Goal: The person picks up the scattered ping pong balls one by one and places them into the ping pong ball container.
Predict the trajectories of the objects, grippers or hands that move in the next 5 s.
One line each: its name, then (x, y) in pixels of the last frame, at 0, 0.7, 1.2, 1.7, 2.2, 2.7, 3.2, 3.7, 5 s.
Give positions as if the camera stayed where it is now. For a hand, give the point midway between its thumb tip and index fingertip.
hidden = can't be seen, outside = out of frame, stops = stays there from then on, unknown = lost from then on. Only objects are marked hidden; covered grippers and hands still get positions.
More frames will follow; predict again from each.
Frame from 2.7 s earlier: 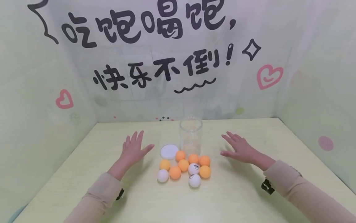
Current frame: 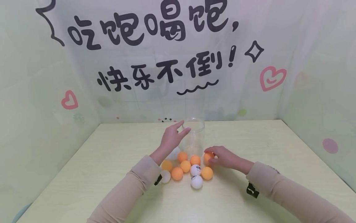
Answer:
orange ping pong ball: (209, 158) (213, 137) (212, 125) (203, 122) (199, 125) (195, 144) stops
right hand: (201, 157) (206, 136) (204, 123) (196, 120) (192, 123) (192, 124) (192, 125) (193, 124) (200, 166)

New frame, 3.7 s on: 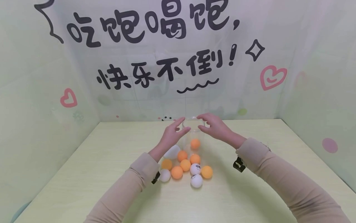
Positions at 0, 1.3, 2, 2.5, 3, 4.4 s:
yellow-orange ping pong ball: (207, 172) (207, 172) (206, 171) (207, 168) (211, 156) (204, 119)
right hand: (193, 122) (200, 165) (201, 172) (201, 170) (205, 158) (197, 119)

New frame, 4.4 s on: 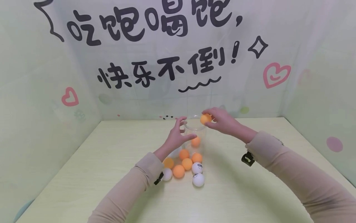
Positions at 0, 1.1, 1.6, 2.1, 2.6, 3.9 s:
yellow-orange ping pong ball: (206, 119) (194, 150) stops
right hand: (198, 120) (199, 126) (198, 146) (194, 173) (194, 187) (198, 188)

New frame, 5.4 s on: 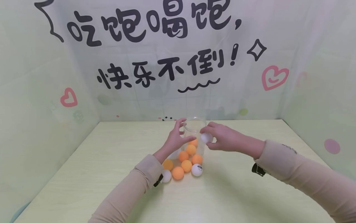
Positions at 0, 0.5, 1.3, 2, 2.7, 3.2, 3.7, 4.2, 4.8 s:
white ping pong ball: (206, 138) (205, 125) (200, 122) (200, 143) stops
white ping pong ball: (197, 170) (197, 170) (197, 170) (197, 170) (197, 170) (197, 169) (198, 172) (199, 173) (204, 164)
right hand: (200, 139) (198, 126) (192, 122) (193, 123) (196, 141) (192, 168) (193, 172) (195, 174) (199, 165)

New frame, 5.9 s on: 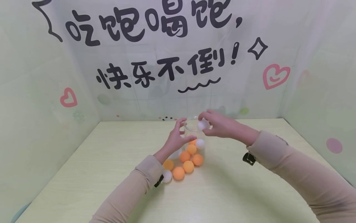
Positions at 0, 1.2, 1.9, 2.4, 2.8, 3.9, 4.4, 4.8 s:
white ping pong ball: (204, 126) hidden hidden hidden (190, 140) stops
white ping pong ball: (167, 177) (167, 177) (167, 177) (167, 177) (167, 177) (166, 181) (167, 155) (168, 136)
left hand: (186, 127) (186, 127) (186, 127) (186, 127) (172, 132) (163, 182) (155, 167) (166, 136)

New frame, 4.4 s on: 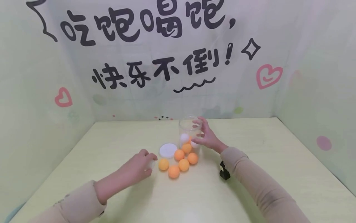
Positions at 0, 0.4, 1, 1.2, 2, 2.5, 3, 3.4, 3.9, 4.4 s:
white ping pong ball: (162, 154) (163, 136) (183, 119) (186, 121) (193, 135) stops
yellow-orange ping pong ball: (164, 164) (164, 164) (164, 164) (164, 164) (164, 164) (163, 164) (162, 165) (163, 152) (163, 139) (171, 128)
left hand: (150, 165) (161, 135) (180, 117) (183, 120) (168, 147) (161, 166) (162, 165) (161, 151) (162, 139) (170, 128)

